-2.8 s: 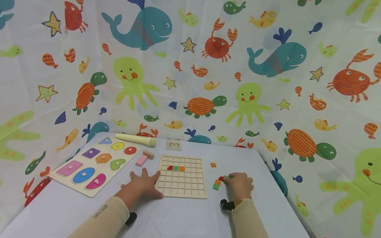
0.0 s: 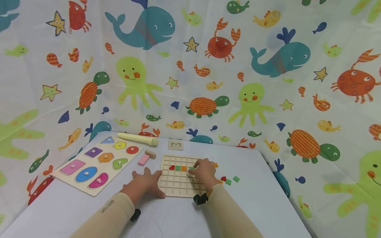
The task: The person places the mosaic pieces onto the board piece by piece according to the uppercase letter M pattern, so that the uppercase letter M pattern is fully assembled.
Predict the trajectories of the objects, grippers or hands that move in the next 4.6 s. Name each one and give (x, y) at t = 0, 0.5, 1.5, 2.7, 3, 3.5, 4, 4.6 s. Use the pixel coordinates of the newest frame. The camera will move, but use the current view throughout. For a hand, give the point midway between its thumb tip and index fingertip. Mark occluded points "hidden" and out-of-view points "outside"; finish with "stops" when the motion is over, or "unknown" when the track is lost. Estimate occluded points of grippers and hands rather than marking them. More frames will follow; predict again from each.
right hand: (188, 171) (186, 171) (185, 171) (186, 171) (186, 172) (187, 173) (187, 174) (209, 173)

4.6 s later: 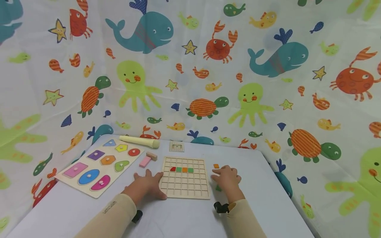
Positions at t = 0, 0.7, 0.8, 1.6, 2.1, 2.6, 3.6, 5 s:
red quarter-circle mosaic tile: (224, 179) (224, 179) (224, 179) (223, 178) (221, 175) (209, 173) (196, 170) (195, 170)
right hand: (210, 174) (224, 179) (224, 181) (222, 183) (218, 181) (206, 178) (193, 175) (193, 173)

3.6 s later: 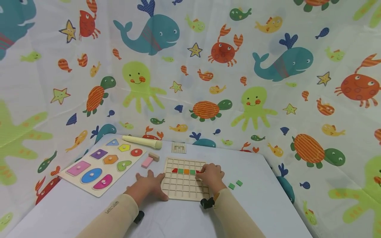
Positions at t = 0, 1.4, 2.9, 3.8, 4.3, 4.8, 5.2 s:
right hand: (195, 177) (195, 175) (193, 175) (206, 173) (222, 182) (219, 195) (218, 194)

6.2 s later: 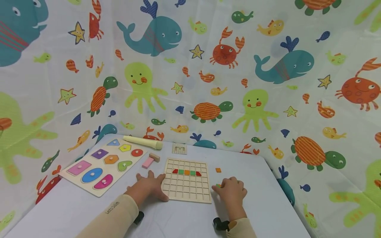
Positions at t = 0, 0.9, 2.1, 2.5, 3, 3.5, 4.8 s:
green square mosaic tile: (218, 186) (199, 181) (176, 176) stops
right hand: (214, 191) (194, 185) (172, 177) (170, 177) (171, 178) (171, 179) (190, 177)

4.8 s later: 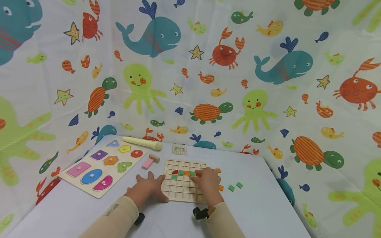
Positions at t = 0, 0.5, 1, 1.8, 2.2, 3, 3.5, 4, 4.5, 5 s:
orange square mosaic tile: (221, 188) hidden hidden (220, 187) (220, 186) (200, 185) (192, 184) (184, 181) (176, 181) (174, 182)
right hand: (189, 176) (210, 179) (219, 188) (218, 192) (217, 192) (197, 189) (187, 187) (179, 184) (171, 184) (169, 186)

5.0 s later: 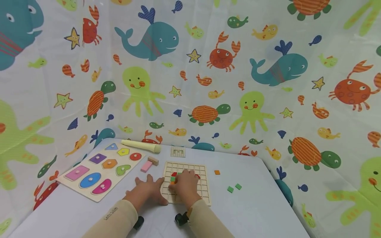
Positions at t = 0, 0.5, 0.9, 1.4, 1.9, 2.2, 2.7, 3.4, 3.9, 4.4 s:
right hand: (168, 188) (168, 186) (170, 187) (173, 187) (169, 190) (177, 182) (204, 183) (228, 191) stops

